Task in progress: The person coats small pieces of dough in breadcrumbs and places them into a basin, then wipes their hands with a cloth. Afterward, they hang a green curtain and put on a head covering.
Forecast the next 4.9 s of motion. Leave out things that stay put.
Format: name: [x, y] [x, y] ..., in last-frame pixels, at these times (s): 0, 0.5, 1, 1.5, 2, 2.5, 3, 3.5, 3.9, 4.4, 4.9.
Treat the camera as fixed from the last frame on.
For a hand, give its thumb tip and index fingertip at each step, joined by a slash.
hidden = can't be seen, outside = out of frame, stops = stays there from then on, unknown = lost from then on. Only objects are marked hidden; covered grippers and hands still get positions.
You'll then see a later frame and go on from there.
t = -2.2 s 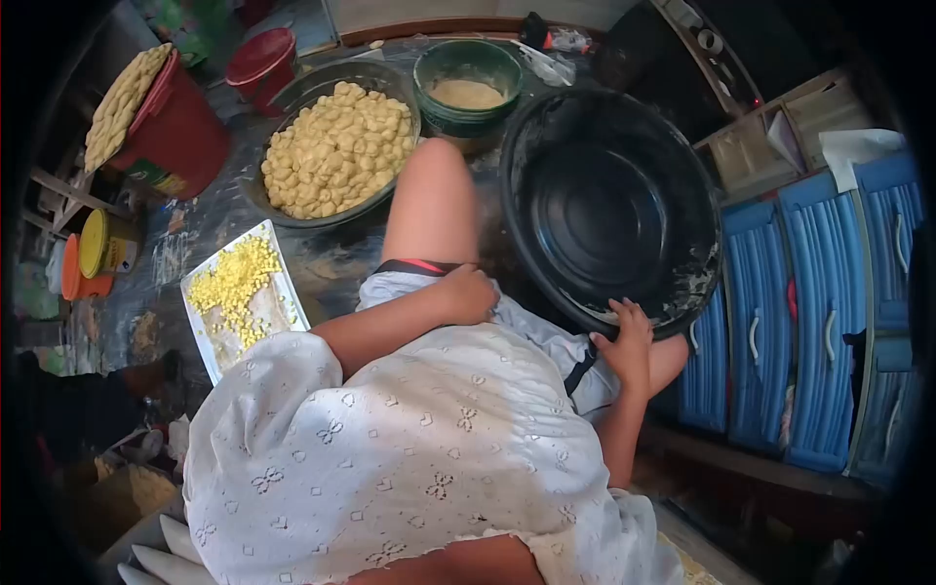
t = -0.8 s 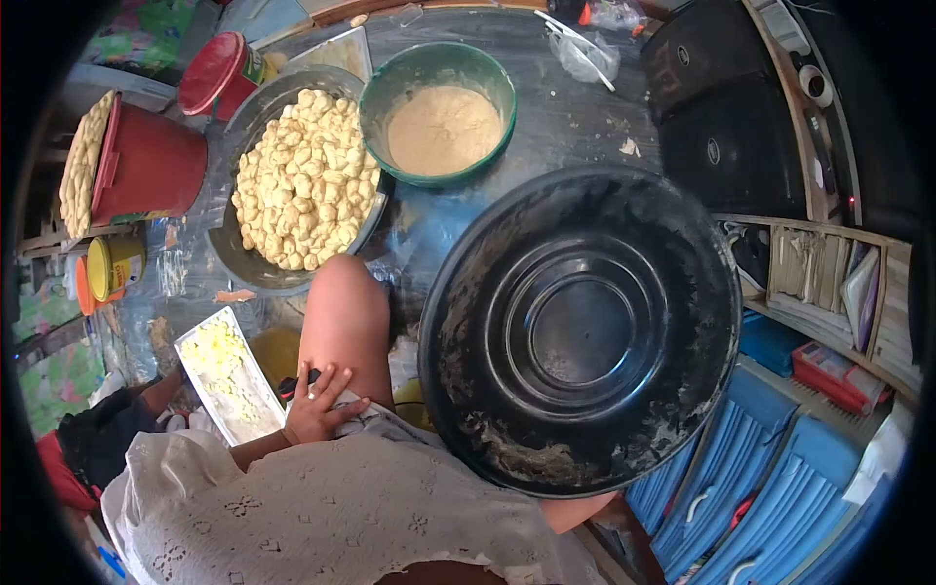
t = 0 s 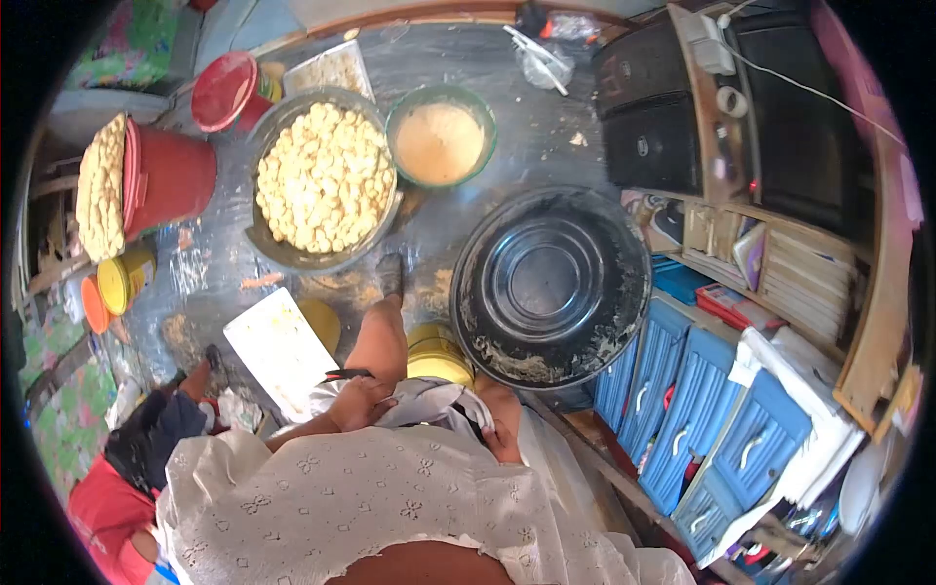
light grey cloth with dark trim: [424, 401] [456, 398] [479, 422] [475, 419] hidden hidden hidden hidden hidden hidden hidden
small dough ball: [351, 34] [351, 34] [351, 34] [351, 34] [351, 34] [351, 34] [351, 34] [351, 34] [351, 34] [355, 34] [342, 60]
left hand: [392, 406]/[386, 398] [421, 436]/[434, 421] [385, 398]/[399, 385] [353, 359]/[353, 351] [313, 354]/[315, 352] [285, 268]/[287, 267] [303, 266]/[305, 269] [286, 191]/[279, 187] [298, 103]/[294, 110] stops
right hand: [487, 426]/[487, 421] [443, 436]/[463, 410] [496, 483]/[508, 465] [476, 459]/[480, 444] [471, 388]/[467, 385] [495, 309]/[488, 310] [483, 260]/[479, 272] [395, 105]/[403, 99] [350, 48]/[354, 40] [349, 46]/[354, 38] [349, 48]/[343, 53]

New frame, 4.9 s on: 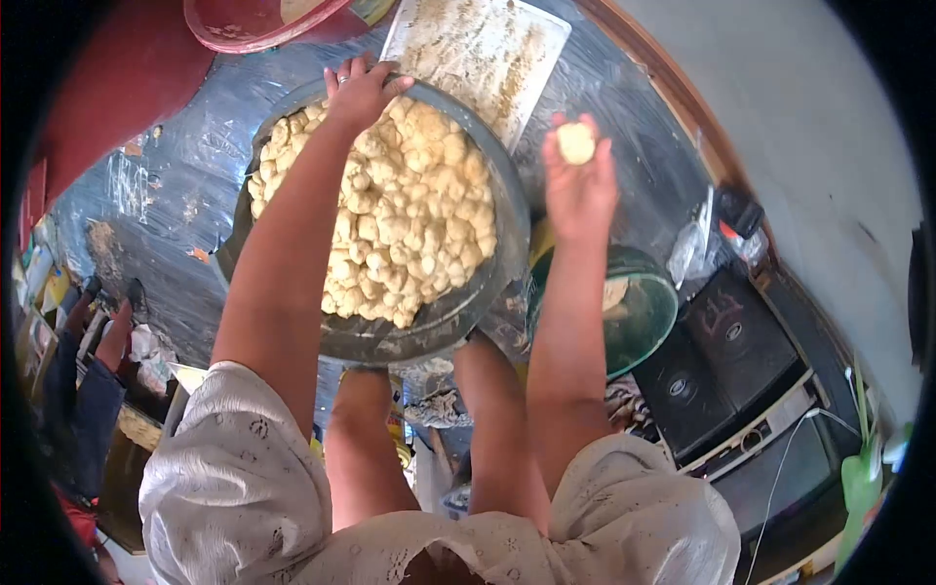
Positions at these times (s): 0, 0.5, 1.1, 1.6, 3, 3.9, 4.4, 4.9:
left hand: [416, 93]/[396, 75] [394, 297]/[407, 297] [576, 345]/[580, 336] [559, 272]/[563, 259] [568, 262]/[552, 242] [597, 338]/[587, 326] [334, 289]/[326, 286] [354, 246]/[349, 245]
right hand: [610, 142]/[587, 121] [500, 343]/[513, 324] [595, 276]/[617, 268] [556, 312]/[557, 307] [597, 288]/[613, 286] [595, 334]/[586, 316] [356, 312]/[358, 292] [441, 243]/[453, 225]

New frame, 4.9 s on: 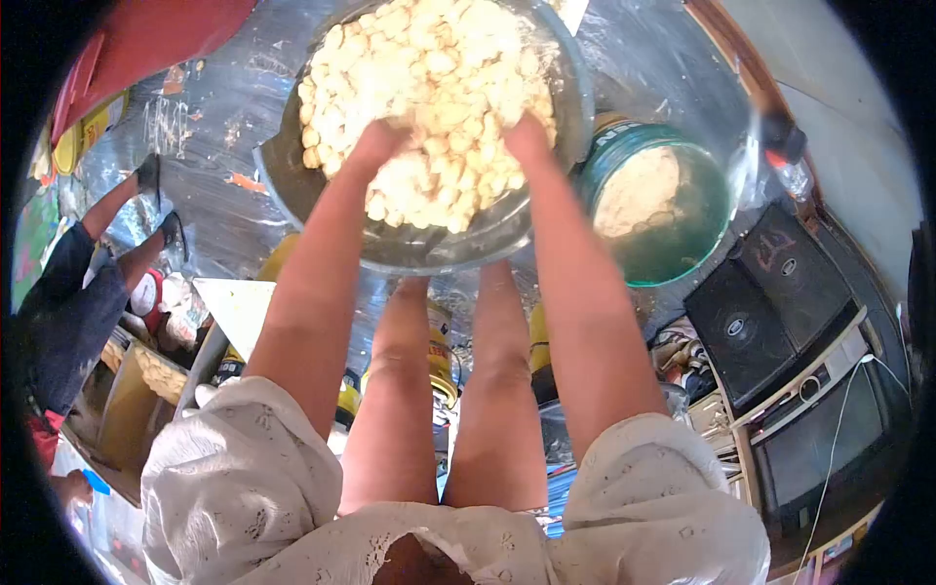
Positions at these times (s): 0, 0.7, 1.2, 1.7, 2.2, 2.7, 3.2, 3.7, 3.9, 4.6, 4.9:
left hand: [410, 131]/[405, 135] [608, 204]/[607, 188] [640, 199]/[623, 179] [587, 193]/[590, 189] [371, 137]/[378, 132] [450, 142]/[442, 134] [332, 225]/[328, 222] [398, 149]/[370, 121] [496, 159]/[490, 131] [604, 184]/[581, 164] [615, 215]/[608, 199]
right hand: [502, 124]/[513, 110] [655, 172]/[656, 174] [625, 187]/[610, 177] [596, 229]/[596, 206] [422, 127]/[421, 117] [507, 168]/[514, 157] [378, 215]/[378, 206] [607, 191]/[613, 177] [634, 199]/[636, 196] [608, 191]/[609, 193] [616, 198]/[604, 193]

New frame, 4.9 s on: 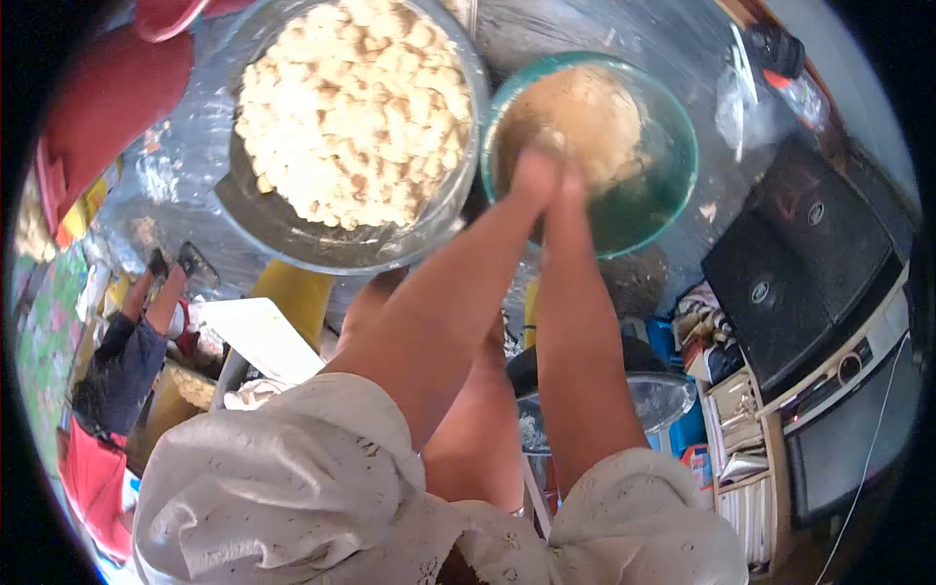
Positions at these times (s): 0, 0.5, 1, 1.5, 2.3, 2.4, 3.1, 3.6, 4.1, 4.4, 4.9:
left hand: [558, 174]/[552, 158] [472, 220]/[464, 189] [242, 196]/[245, 190] [325, 222]/[332, 216] [289, 166]/[334, 158] [299, 162]/[338, 157] [309, 188]/[333, 194] [340, 205]/[340, 162] [290, 165]/[329, 159] [351, 264]/[339, 214] [209, 222]/[256, 188]
right hand: [568, 154]/[556, 151] [492, 217]/[486, 197] [245, 182]/[256, 170] [369, 187]/[392, 176] [323, 163]/[341, 128] [327, 188]/[346, 165] [294, 57]/outside [376, 185]/[346, 192] [312, 201]/[339, 159] [330, 181]/[299, 191] [371, 270]/[381, 240]

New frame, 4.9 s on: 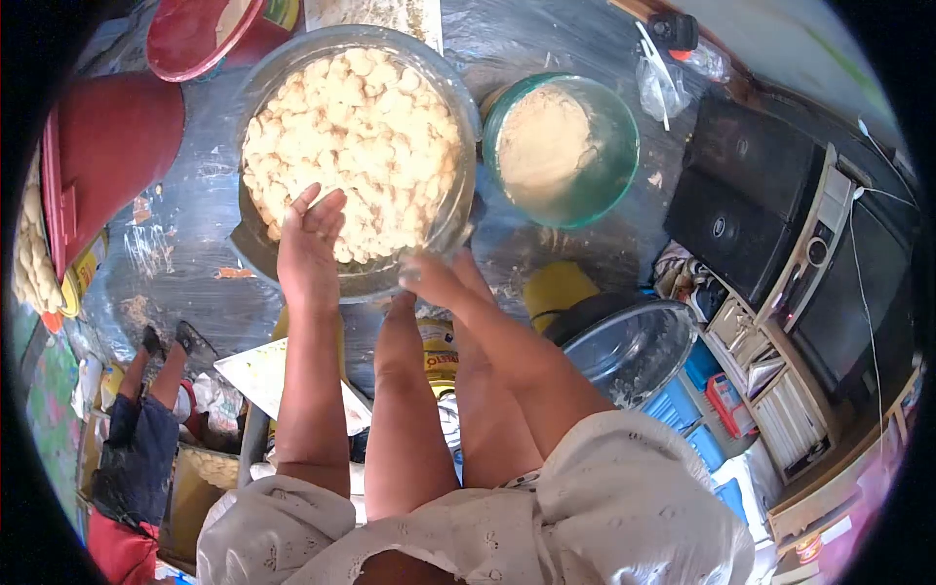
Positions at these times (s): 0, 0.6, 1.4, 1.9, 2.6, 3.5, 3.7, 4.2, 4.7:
light grey cloth with dark trim: hidden hidden hidden hidden [467, 428] [467, 428] [467, 428] [467, 430] [585, 573]
left hand: [301, 209]/[329, 190] [371, 307]/[359, 290] [366, 316]/[363, 307] [340, 301]/[360, 295] [388, 339]/[395, 328] [324, 324]/[314, 312] [462, 347]/[450, 318] [420, 369]/[410, 342] [512, 518]/[545, 502]
right hand: [404, 280]/[405, 256] [507, 193]/[533, 185] [552, 173]/[570, 157] [386, 350]/[406, 307] [482, 490]/[525, 449] [446, 463]/[445, 457] [428, 434]/[429, 429] [462, 416]/[465, 408] outside

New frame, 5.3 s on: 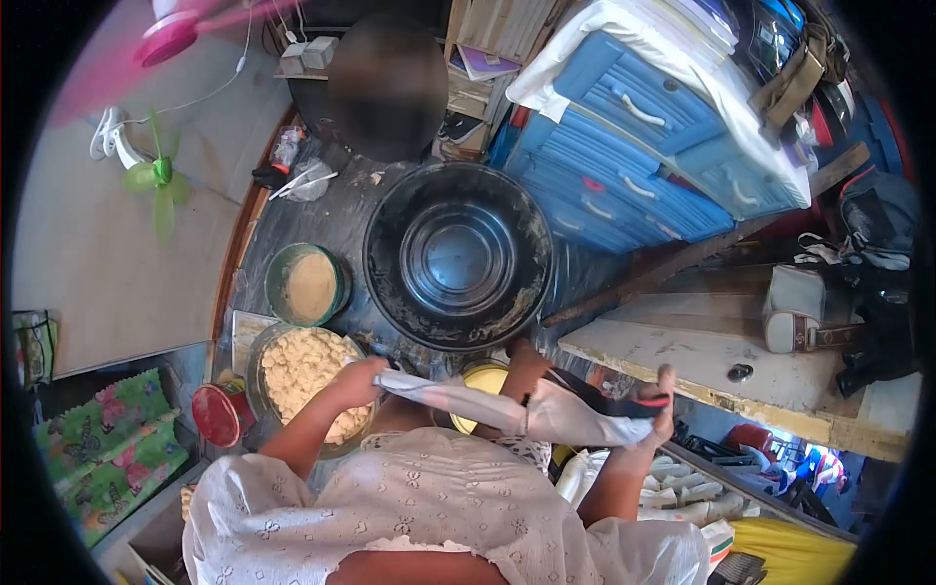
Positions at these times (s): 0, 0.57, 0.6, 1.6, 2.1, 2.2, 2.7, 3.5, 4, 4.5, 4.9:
light grey cloth with dark trim: [519, 409] [509, 365] [511, 365] [488, 328] [476, 373] [476, 366] [466, 379] [460, 383] stops
left hand: [382, 390]/[387, 377] [400, 442]/[399, 436] [404, 439]/[404, 433] [324, 371]/[319, 362] [399, 434]/[394, 424] [407, 413]/[397, 403] [392, 375]/[385, 374] [453, 350]/[439, 336] stops
right hand: [663, 414]/[661, 374] [602, 349]/[597, 338] [602, 342]/[600, 332] [617, 273]/[611, 261] [578, 364]/[575, 357] [575, 361]/[573, 352] [542, 331]/[544, 327] [504, 334]/[509, 311] [492, 349]/[492, 330] [492, 349]/[491, 329] unknown

